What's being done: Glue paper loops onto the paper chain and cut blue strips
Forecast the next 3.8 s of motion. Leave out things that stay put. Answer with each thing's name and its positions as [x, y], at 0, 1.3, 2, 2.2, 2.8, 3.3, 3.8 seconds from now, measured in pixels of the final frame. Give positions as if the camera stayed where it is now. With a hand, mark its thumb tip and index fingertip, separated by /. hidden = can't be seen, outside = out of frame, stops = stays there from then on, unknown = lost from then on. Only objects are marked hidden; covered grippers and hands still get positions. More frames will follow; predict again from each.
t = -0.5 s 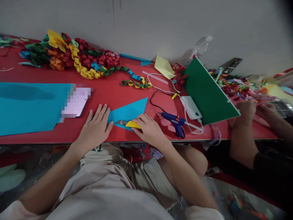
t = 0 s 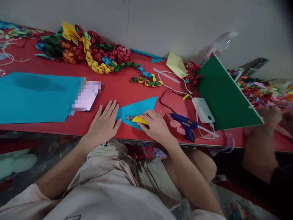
yellow utility knife: [138, 119] [134, 115] [132, 113] [131, 110] [134, 93] [137, 93] [137, 93]
large blue paper sheet: [139, 110] [139, 110] [139, 110] [139, 110] [139, 110] [133, 124] [119, 109]
small blue paper piece: [114, 114] [112, 114] [112, 113] [112, 114] [114, 113] [104, 108] hidden
left hand: [120, 119]/[119, 104] [118, 118]/[119, 104] [118, 119]/[120, 105] [118, 119]/[120, 105] [119, 124]/[123, 112] [114, 121]/[114, 108] [122, 121]/[120, 93]
right hand: [139, 122]/[138, 118] [135, 118]/[134, 114] [132, 116]/[132, 111] [131, 113]/[132, 108] [136, 96]/[136, 90] [135, 143]/[131, 133] [143, 124]/[153, 133]

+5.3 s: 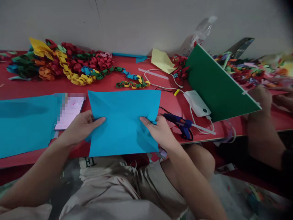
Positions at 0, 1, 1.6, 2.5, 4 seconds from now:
large blue paper sheet: [124, 122] [125, 140] [122, 127] [121, 128] [117, 132]
left hand: [107, 117]/[105, 115] [98, 118]/[95, 106] [98, 113]/[99, 108] [99, 113]/[98, 113] [114, 130]/[120, 120]
right hand: [141, 117]/[143, 125] [149, 120]/[148, 113] [147, 121]/[146, 114] [151, 119]/[152, 119] [126, 131]/[124, 117]

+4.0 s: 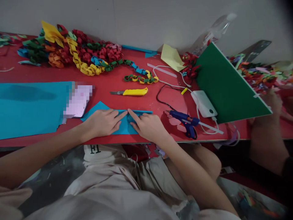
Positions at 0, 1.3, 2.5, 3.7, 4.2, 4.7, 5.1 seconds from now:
large blue paper sheet: [126, 122] [128, 123] [143, 113] [136, 128] [134, 138] [137, 136] [128, 135]
left hand: [120, 122]/[126, 112] [129, 114]/[128, 110] [138, 108]/[131, 114] [138, 114]/[135, 113] [135, 123]/[132, 124] [127, 116]/[124, 117] [117, 117]/[114, 115]
right hand: [132, 123]/[130, 110] [144, 121]/[152, 108] [147, 114]/[148, 108] [147, 119]/[146, 125] [145, 124]/[150, 133] [151, 124]/[148, 130] [145, 130]/[144, 137]

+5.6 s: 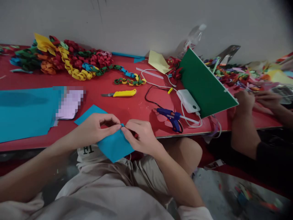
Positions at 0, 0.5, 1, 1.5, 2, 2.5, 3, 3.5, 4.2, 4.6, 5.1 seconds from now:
yellow utility knife: [122, 94] [122, 94] [119, 92] [133, 114] [132, 121] [128, 127] [128, 126] [127, 125] [128, 125] [125, 124] [124, 121]
large blue paper sheet: [115, 144] [133, 136] [98, 124] [97, 118] [107, 123] [108, 121] [107, 121] [107, 120] [106, 122] [104, 118] [104, 117]
left hand: [121, 127]/[120, 129] [97, 138]/[94, 142] [104, 139]/[112, 134] [90, 125]/[95, 124] [110, 127]/[111, 118] [113, 123]/[116, 116] [110, 122]/[111, 109] [111, 123]/[113, 110] [109, 122]/[114, 114] [111, 122]/[111, 106] [111, 122]/[108, 107]
right hand: [122, 130]/[132, 138] [138, 114]/[148, 124] [123, 96]/[123, 91] [144, 114]/[135, 111] [135, 125]/[134, 119] [128, 131]/[132, 127] [128, 129]/[131, 126] [128, 128]/[130, 125] [127, 127]/[129, 123] [125, 128]/[128, 124] [124, 124]/[127, 121]

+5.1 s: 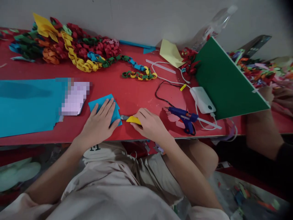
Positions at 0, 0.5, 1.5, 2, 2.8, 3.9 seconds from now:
yellow utility knife: [133, 120] [132, 118] [134, 119] [131, 117] [130, 114] [139, 103]
left hand: [119, 120]/[116, 103] [119, 120]/[116, 103] [119, 121]/[118, 103] [119, 122]/[117, 102] [119, 122]/[118, 102] [114, 139]/[118, 122]
right hand: [133, 123]/[135, 120] [131, 121]/[134, 118] [134, 121]/[137, 120] [130, 119]/[134, 117] [130, 116]/[133, 114] [137, 106]/[142, 104]

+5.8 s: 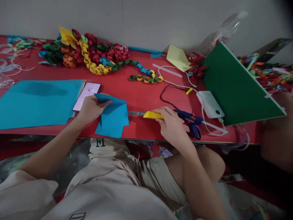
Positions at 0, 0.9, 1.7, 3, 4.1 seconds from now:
yellow utility knife: [150, 115] [141, 120] [138, 118] [134, 115] [130, 95]
right hand: [160, 118]/[152, 112] [141, 122]/[142, 118] [139, 121]/[140, 117] [134, 118]/[135, 115] [127, 103]/[127, 96]

